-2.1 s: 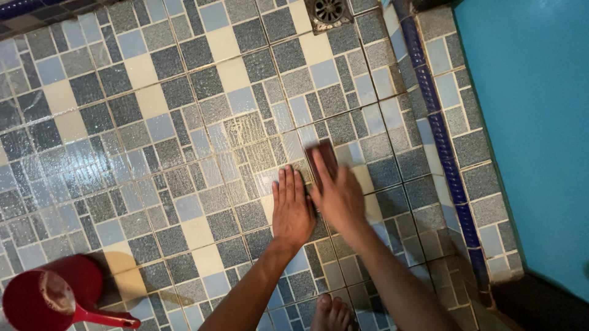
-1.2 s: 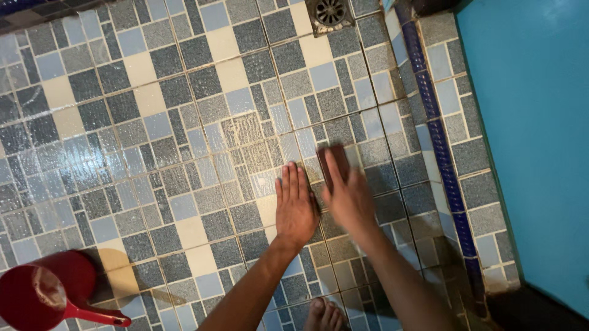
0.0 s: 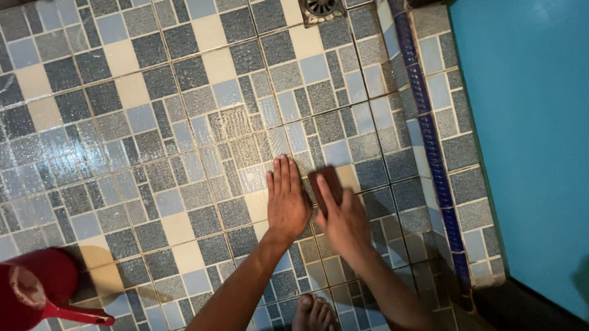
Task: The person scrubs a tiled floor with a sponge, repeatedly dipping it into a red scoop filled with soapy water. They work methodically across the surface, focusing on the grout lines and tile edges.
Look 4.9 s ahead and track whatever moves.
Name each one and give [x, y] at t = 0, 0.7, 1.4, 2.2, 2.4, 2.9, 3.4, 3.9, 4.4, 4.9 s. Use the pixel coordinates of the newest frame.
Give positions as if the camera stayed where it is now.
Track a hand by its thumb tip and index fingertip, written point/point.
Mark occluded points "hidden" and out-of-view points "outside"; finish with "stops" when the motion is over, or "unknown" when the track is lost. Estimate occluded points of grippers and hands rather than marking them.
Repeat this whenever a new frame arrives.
brown rectangular scrub brush: [327, 189] [338, 189] [338, 174] [330, 131] [334, 145] [324, 130] [333, 145] [352, 182] [356, 177] [342, 138]
left hand: [301, 190]/[289, 161] [301, 188]/[288, 160] [306, 186]/[291, 160] [305, 183]/[292, 157] [306, 183]/[293, 157] [306, 183]/[294, 158] [307, 186]/[296, 159] [310, 185]/[297, 158] stops
right hand: [318, 212]/[321, 174] [328, 211]/[332, 174] [325, 199]/[332, 158] [318, 152]/[324, 117] [321, 166]/[328, 130] [314, 153]/[317, 119] [321, 165]/[328, 131] [338, 203]/[347, 167] [341, 196]/[350, 161] [330, 162]/[337, 124]

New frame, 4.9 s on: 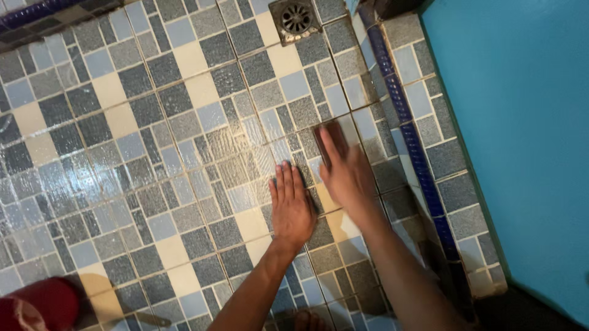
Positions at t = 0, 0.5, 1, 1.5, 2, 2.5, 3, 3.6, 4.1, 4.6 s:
brown rectangular scrub brush: [332, 144] [331, 128] [347, 160] [363, 181] [361, 168] [347, 125] [354, 137] [370, 147] [361, 155] [360, 171]
left hand: [306, 192]/[291, 167] [308, 193]/[293, 166] [314, 191]/[300, 166] [321, 190]/[306, 164] [322, 188]/[310, 161] [322, 190]/[310, 164] [323, 188]/[310, 164] [318, 196]/[307, 166] stops
right hand: [322, 169]/[326, 131] [319, 154]/[323, 116] [333, 179]/[337, 143] [349, 205]/[355, 167] [349, 192]/[353, 154] [334, 152]/[339, 113] [340, 159]/[346, 122] [353, 168]/[365, 132] [344, 175]/[351, 139] [343, 190]/[350, 157]

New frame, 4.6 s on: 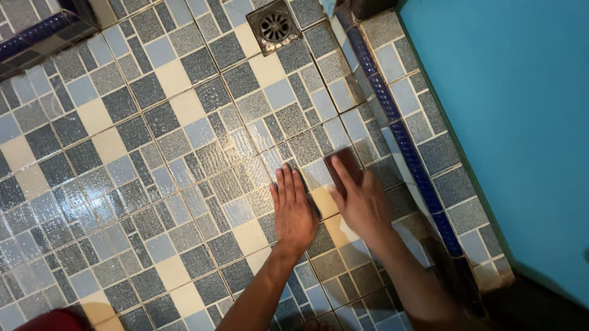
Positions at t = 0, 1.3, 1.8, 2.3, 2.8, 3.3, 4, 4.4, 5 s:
brown rectangular scrub brush: [346, 171] [358, 170] [366, 180] [357, 162] [345, 132] [351, 134] [343, 117] [371, 175] [371, 167]
left hand: [306, 201]/[292, 172] [315, 195]/[302, 167] [319, 193]/[304, 167] [319, 192]/[305, 166] [319, 191]/[306, 166] [318, 193]/[303, 166] [319, 193]/[306, 166] [314, 194]/[303, 166] [315, 197]/[303, 167]
right hand: [332, 191]/[335, 158] [347, 192]/[356, 165] [354, 197]/[366, 171] [344, 184]/[358, 154] [336, 158]/[349, 129] [338, 158]/[352, 126] [334, 142]/[347, 109] [356, 198]/[372, 165] [357, 192]/[371, 160]

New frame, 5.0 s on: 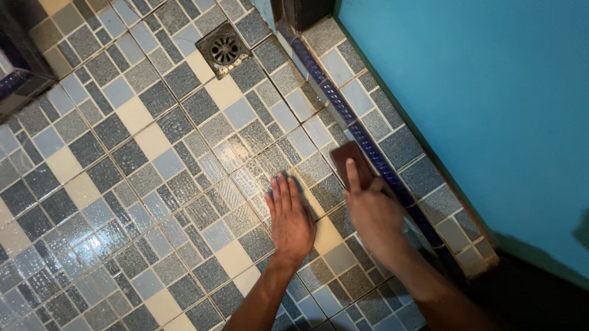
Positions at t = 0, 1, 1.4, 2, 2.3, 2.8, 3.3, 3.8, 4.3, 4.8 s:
brown rectangular scrub brush: [353, 166] [323, 140] [330, 150] [341, 154] [326, 147] [304, 137] [319, 167] [323, 204] [321, 200] [298, 166]
left hand: [304, 205]/[287, 178] [304, 210]/[287, 181] [301, 204]/[283, 180] [299, 205]/[282, 181] [299, 210]/[282, 184] [300, 206]/[282, 184] [302, 208]/[282, 185] [303, 210]/[281, 186] [296, 213]/[275, 190] [292, 213]/[272, 191]
right hand: [344, 193]/[353, 159] [317, 166]/[322, 130] [323, 171]/[327, 139] [334, 179]/[339, 143] [320, 170]/[322, 132] [302, 163]/[303, 128] [315, 192]/[314, 157] [318, 230]/[318, 197] [318, 227]/[313, 193] [296, 191]/[295, 156]

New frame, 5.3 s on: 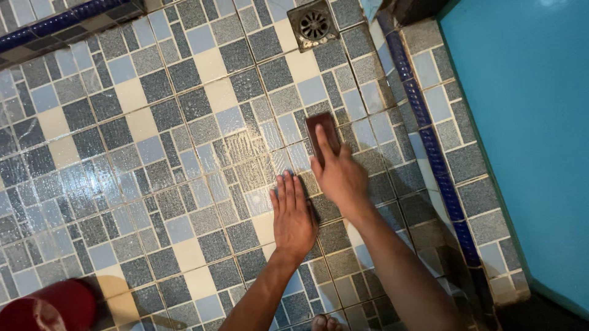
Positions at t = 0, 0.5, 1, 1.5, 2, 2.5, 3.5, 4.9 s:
brown rectangular scrub brush: [323, 138] [333, 175] [326, 209] [313, 141] [237, 215] [184, 237] [188, 210] [170, 253]
red plastic water scoop: [46, 313] [46, 313] [46, 313] [46, 313] [46, 313] [46, 313] [135, 248] [117, 298]
left hand: [307, 203]/[293, 177] [306, 204]/[291, 177] [310, 216]/[290, 182] [292, 210]/[276, 187] [246, 262]/[220, 233] [201, 272]/[171, 247] [194, 234]/[162, 220] [179, 261]/[170, 246]
right hand: [314, 160]/[324, 126] [321, 196]/[328, 162] [318, 234]/[320, 197] [304, 162]/[312, 124] [243, 246]/[246, 184] [193, 266]/[199, 221] [204, 219]/[186, 196] [175, 248]/[162, 231]

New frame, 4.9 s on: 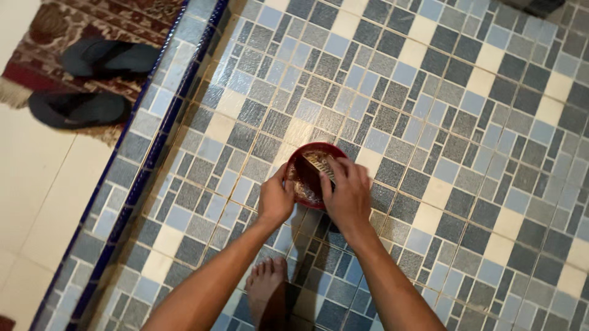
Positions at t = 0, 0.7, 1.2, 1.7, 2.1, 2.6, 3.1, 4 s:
brown rectangular scrub brush: [313, 173] [258, 204] [244, 202] [231, 205] [226, 212] [211, 227] [182, 233] [173, 232]
red plastic water scoop: [316, 175] [248, 205] [236, 204] [223, 208] [218, 214] [203, 225] [181, 237] [175, 241]
left hand: [289, 177]/[291, 161] [224, 207]/[222, 191] [219, 220]/[206, 198] [204, 225]/[187, 201] [201, 235]/[186, 210] [184, 244]/[168, 223] [160, 235]/[149, 223] [155, 228]/[151, 210]
right hand: [321, 174]/[330, 156] [283, 189]/[280, 177] [268, 194]/[264, 179] [260, 203]/[259, 187] [252, 206]/[251, 190] [234, 220]/[234, 203] [191, 262]/[174, 234] [165, 254]/[170, 208]

